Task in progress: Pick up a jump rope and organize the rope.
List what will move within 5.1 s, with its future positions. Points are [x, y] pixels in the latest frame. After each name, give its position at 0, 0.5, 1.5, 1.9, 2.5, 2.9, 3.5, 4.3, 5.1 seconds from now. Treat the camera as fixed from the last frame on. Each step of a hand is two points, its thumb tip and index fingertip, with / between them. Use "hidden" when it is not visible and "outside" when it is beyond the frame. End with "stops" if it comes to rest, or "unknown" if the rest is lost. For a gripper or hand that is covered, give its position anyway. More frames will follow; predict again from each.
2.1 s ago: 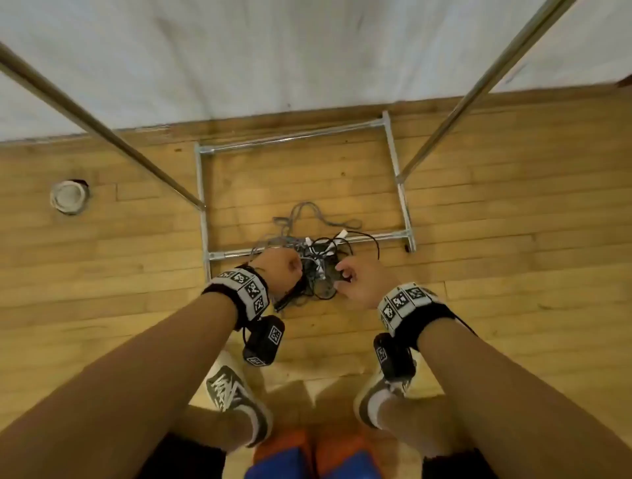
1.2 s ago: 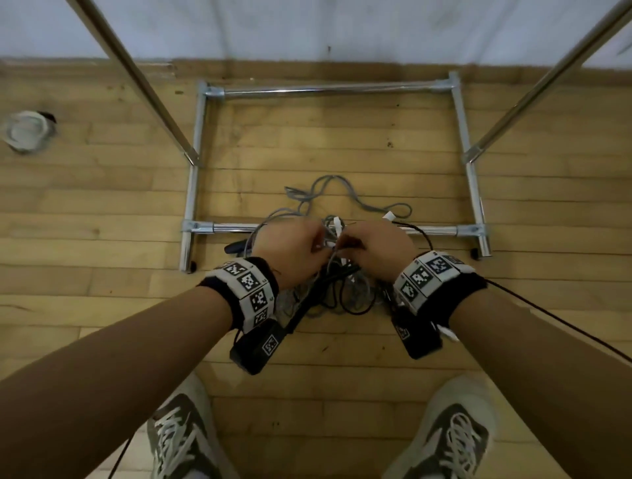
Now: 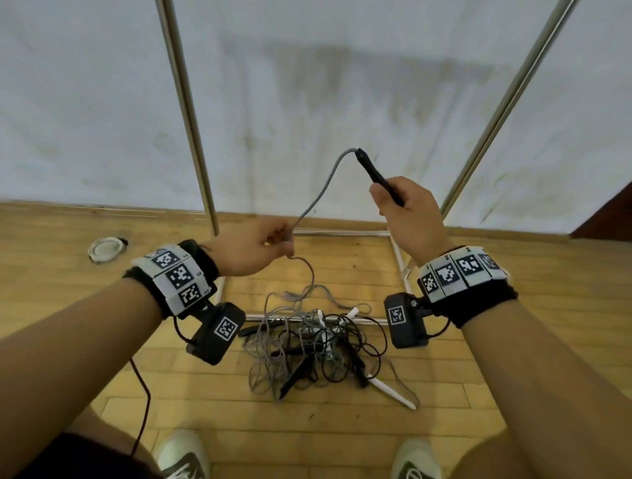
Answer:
gray jump rope with black handles: [379, 180] [443, 143] [348, 204] [415, 164] [341, 219] [366, 195] [421, 191] [362, 185] [352, 219]
left hand: [291, 245]/[290, 249] [271, 273]/[277, 282] [313, 241]/[308, 251] [275, 253]/[268, 265] [321, 230]/[320, 242] [306, 254]/[303, 266] [283, 243]/[285, 257] [312, 266]/[308, 282] [324, 230]/[324, 244]
right hand: [374, 184]/[374, 195] [438, 148]/[423, 164] [338, 214]/[346, 222] [394, 179]/[394, 190] [329, 230]/[328, 230] [352, 204]/[359, 217] [405, 206]/[406, 211] [348, 197]/[354, 211] [342, 231]/[340, 226]

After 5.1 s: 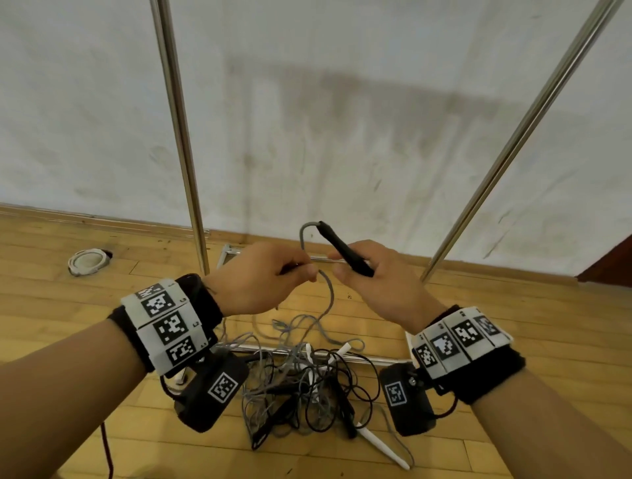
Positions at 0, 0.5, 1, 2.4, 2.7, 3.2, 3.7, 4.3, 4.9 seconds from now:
gray jump rope with black handles: [347, 251] [345, 230] [435, 190] [410, 195] [390, 224] [333, 246] [426, 198] [336, 245] [410, 204]
left hand: [313, 263]/[313, 278] [296, 275]/[299, 289] [276, 291]/[275, 310] [288, 294]/[288, 308] [294, 253]/[292, 270] [310, 261]/[301, 281] [277, 287]/[276, 306] [314, 255]/[313, 271] [271, 290]/[274, 304]
right hand: [334, 264]/[332, 259] [329, 249]/[332, 260] [408, 206]/[402, 216] [391, 207]/[391, 225] [380, 237]/[376, 232] [324, 259]/[335, 272] [408, 210]/[407, 224] [325, 261]/[324, 272] [392, 219]/[386, 219]

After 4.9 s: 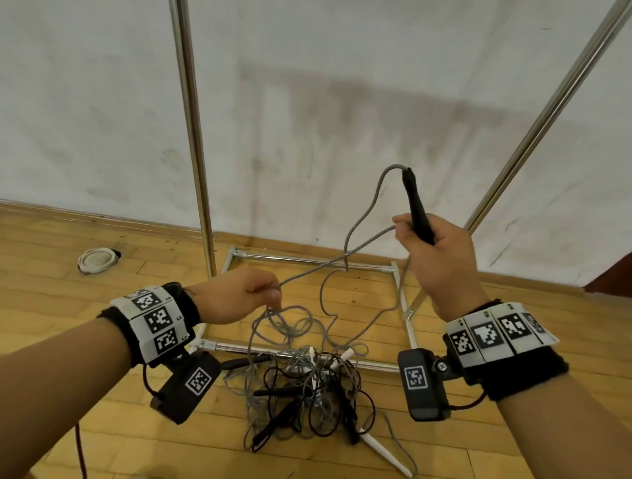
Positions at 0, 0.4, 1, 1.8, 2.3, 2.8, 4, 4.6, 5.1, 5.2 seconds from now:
gray jump rope with black handles: [418, 209] [342, 257] [394, 224] [420, 225] [338, 256] [434, 204] [419, 201] [333, 266] [365, 222] [383, 212]
left hand: [279, 291]/[281, 305] [313, 272]/[315, 288] [282, 272]/[290, 276] [279, 299]/[287, 309] [308, 274]/[304, 291] [278, 315]/[275, 326] [289, 344]/[283, 352] [315, 274]/[317, 298] [292, 330]/[291, 321] [288, 330]/[289, 314]
right hand: [400, 224]/[394, 223] [331, 273]/[324, 266] [381, 235]/[387, 250] [411, 237]/[406, 232] [328, 271]/[337, 283] [415, 215]/[412, 227] [398, 215]/[391, 222] [324, 284]/[319, 288] [349, 236]/[354, 253] [365, 225]/[368, 241]

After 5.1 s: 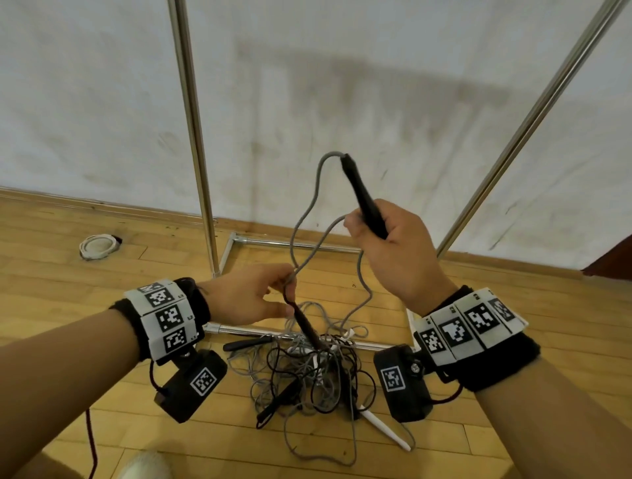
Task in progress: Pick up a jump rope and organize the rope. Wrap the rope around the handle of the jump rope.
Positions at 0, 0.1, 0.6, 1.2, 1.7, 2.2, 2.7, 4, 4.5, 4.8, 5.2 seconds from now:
gray jump rope with black handles: [365, 200] [384, 190] [384, 198] [438, 186] [394, 209] [315, 276] [310, 273] [303, 177] [296, 183] [328, 200] [333, 200]
left hand: [293, 308]/[292, 299] [290, 308]/[291, 292] [349, 295]/[340, 255] [326, 284]/[322, 298] [311, 265]/[311, 259] [319, 245]/[318, 235] [322, 243]/[325, 231] [282, 214]/[288, 224] [284, 210]/[285, 223] [311, 235]/[318, 242] [324, 221]/[311, 246]
right hand: [350, 213]/[355, 230] [366, 201]/[369, 218] [366, 213]/[366, 224] [415, 197]/[412, 208] [394, 213]/[378, 229] [311, 273]/[309, 250] [307, 278]/[303, 267] [374, 210]/[373, 233] [346, 231]/[335, 226] [323, 248]/[322, 239] [310, 251]/[323, 260]

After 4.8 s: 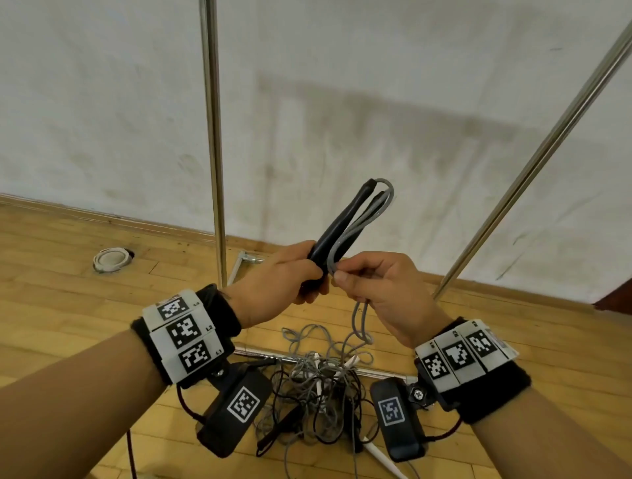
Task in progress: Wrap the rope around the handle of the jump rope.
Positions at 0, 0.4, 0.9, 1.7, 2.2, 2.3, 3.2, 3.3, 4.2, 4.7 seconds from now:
gray jump rope with black handles: [342, 232] [347, 233] [342, 237] [332, 339] [318, 272] [323, 262] [343, 282] [347, 291] [326, 333] [321, 253]
left hand: [324, 265]/[330, 271] [338, 253]/[324, 276] [325, 262]/[318, 283] [322, 343]/[299, 345] [309, 282]/[303, 298] [312, 274]/[304, 289] [326, 297]/[319, 311] [328, 307]/[319, 319] [312, 340]/[295, 349] [311, 267]/[298, 282]
right hand: [335, 277]/[336, 270] [324, 281]/[335, 289] [341, 296]/[338, 314] [316, 298]/[328, 319] [317, 283]/[321, 291] [322, 283]/[315, 286] [331, 315]/[322, 327] [330, 323]/[317, 324] [325, 299]/[335, 330] [326, 290]/[321, 287]

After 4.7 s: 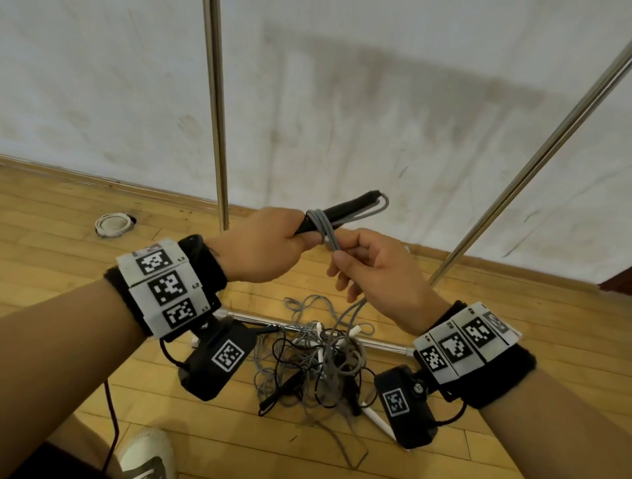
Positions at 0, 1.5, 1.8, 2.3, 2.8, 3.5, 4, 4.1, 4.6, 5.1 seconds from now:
gray jump rope with black handles: [330, 217] [334, 282] [340, 237] [345, 237] [351, 301] [330, 256] [337, 218] [340, 220] [351, 278] [337, 308]
left hand: [318, 232]/[305, 247] [322, 293]/[303, 302] [325, 249]/[315, 263] [330, 252]/[323, 264] [333, 308]/[316, 318] [322, 268]/[304, 277] [322, 231]/[309, 248] [322, 234]/[311, 252] [334, 287]/[321, 298] [323, 317]/[301, 320]
right hand: [334, 256]/[329, 253] [349, 263]/[349, 274] [347, 259]/[354, 258] [353, 270]/[346, 262] [359, 303]/[360, 299] [362, 258]/[345, 251] [344, 239]/[348, 256] [349, 241]/[344, 255] [360, 293]/[368, 308] [360, 296]/[371, 287]

